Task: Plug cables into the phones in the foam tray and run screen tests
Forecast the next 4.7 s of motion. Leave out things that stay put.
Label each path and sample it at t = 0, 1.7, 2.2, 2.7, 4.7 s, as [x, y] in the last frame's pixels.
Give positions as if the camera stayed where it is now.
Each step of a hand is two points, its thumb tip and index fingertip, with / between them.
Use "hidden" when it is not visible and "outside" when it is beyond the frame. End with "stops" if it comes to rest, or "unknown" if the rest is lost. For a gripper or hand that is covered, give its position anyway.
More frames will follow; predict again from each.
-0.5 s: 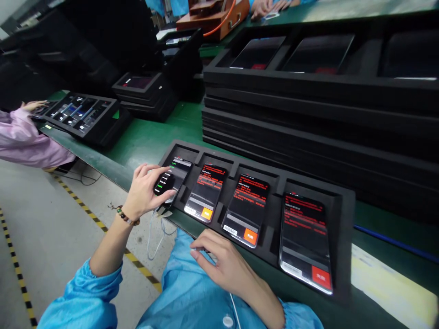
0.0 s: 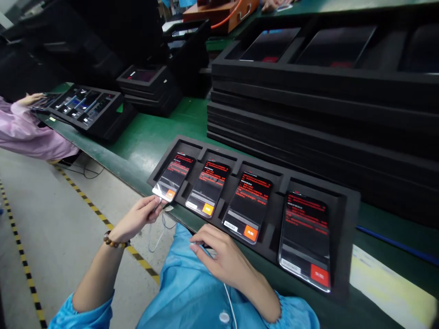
tall stack of black foam phone trays: [329, 101] [352, 76] [357, 68] [365, 56] [347, 76]
right hand: [192, 246]/[189, 247] outside unknown

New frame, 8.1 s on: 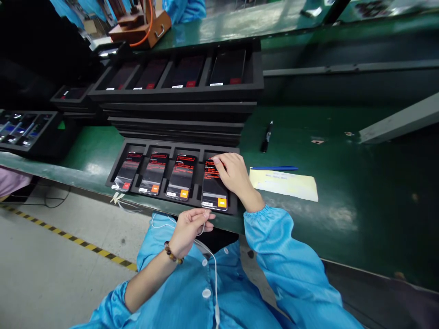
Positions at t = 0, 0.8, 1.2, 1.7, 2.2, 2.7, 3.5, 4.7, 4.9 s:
white earphone cable: [214, 260] [213, 263] [212, 258] [208, 250] [210, 246] [210, 245] [196, 240] [195, 242] [190, 241]
left hand: [212, 213]/[212, 213] [212, 213]/[216, 223] [213, 212]/[214, 219] [211, 208]/[215, 219] [210, 209]/[216, 219] [211, 208]/[216, 221] [208, 207]/[213, 222] [184, 204]/[189, 218] [170, 200]/[180, 208]
right hand: [214, 159]/[211, 163] [215, 161]/[213, 166] [207, 192]/[210, 161] [212, 181]/[213, 159] [211, 193]/[224, 167] [209, 197]/[229, 169] [208, 198]/[225, 169] [209, 179]/[215, 163] [186, 163]/[188, 153]

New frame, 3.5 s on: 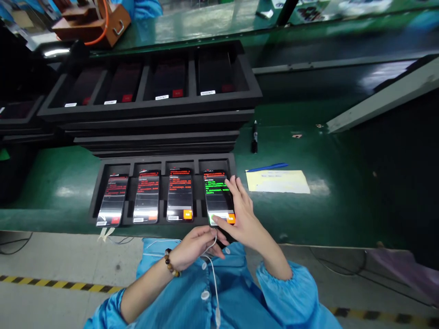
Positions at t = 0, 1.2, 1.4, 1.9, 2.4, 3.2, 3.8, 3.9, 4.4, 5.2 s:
white earphone cable: [213, 270] [211, 274] [204, 273] [188, 277] [184, 278] [183, 276] [180, 272] [181, 273] stops
left hand: [220, 230]/[225, 241] [192, 233]/[198, 242] [174, 230]/[184, 232] [170, 226]/[183, 230] [175, 228]/[189, 231] [174, 227]/[187, 232] [174, 228]/[184, 237] stops
right hand: [213, 214]/[226, 181] [212, 196]/[213, 175] [183, 182]/[182, 167] [173, 176]/[173, 171] [175, 186]/[175, 173] [178, 190]/[174, 175] [185, 235]/[172, 224] [186, 237]/[174, 226] [185, 235]/[170, 224] [185, 236]/[171, 224]

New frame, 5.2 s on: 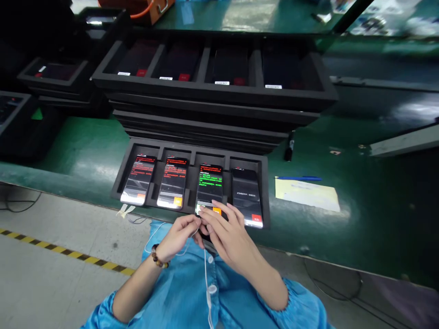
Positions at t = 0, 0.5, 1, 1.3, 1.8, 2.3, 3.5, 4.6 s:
white earphone cable: [205, 265] [206, 267] [203, 260] [191, 258] [175, 262] [176, 262] [181, 256] [171, 260]
left hand: [204, 219]/[206, 231] [205, 219]/[205, 228] [176, 214]/[180, 220] [164, 212]/[172, 212] [164, 209]/[172, 212] [166, 206]/[173, 213] [165, 206]/[172, 214] [161, 210]/[169, 218]
right hand: [211, 228]/[197, 214] [236, 224]/[226, 208] [209, 197]/[202, 181] [171, 163]/[169, 159] [171, 160]/[169, 158] [171, 192]/[164, 163] [224, 205]/[206, 200] [173, 169]/[169, 162]

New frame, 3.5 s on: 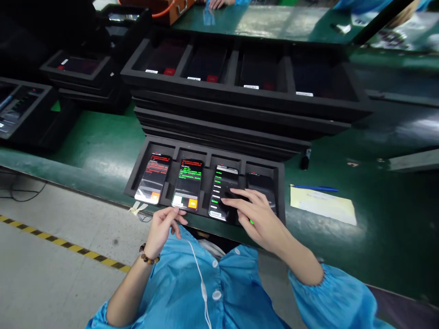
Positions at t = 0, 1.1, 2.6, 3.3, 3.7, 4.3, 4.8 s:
white earphone cable: [195, 259] [192, 259] [184, 255] stops
left hand: [180, 206]/[185, 215] [177, 210]/[183, 218] [139, 205]/[149, 205] [136, 202]/[145, 206] [140, 202]/[147, 209] stops
right hand: [241, 210]/[222, 203] [189, 170]/[183, 162] [149, 164]/[152, 158] [150, 155]/[153, 154] [150, 164]/[152, 155] [146, 186]/[147, 156] [149, 161]/[152, 154]

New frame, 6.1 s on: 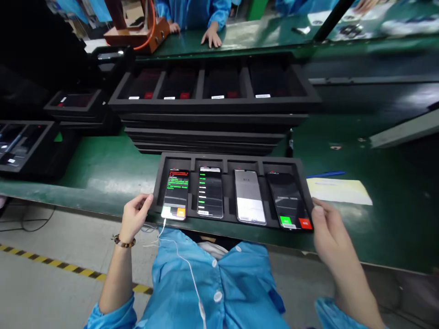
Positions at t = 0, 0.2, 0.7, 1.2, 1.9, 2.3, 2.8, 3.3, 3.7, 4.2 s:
white earphone cable: [189, 264] [189, 264] [189, 264] [191, 269] [195, 267] [197, 269] [207, 269] [209, 270] [209, 271] [227, 280]
left hand: [154, 196]/[154, 200] [159, 193]/[156, 185] [161, 198]/[156, 191] [170, 218]/[174, 226] [167, 219]/[171, 233] [180, 225]/[187, 231] [208, 222]/[211, 230] [207, 226]/[209, 235] [207, 222]/[212, 229] [252, 227]/[251, 237]
right hand: [312, 210]/[307, 196] [305, 209]/[302, 196] [254, 210]/[245, 193] [221, 208]/[212, 198] [215, 205]/[203, 192] [208, 197]/[198, 186] [213, 196]/[205, 187] [192, 200]/[179, 192] [212, 173]/[207, 166] [241, 170]/[235, 166]

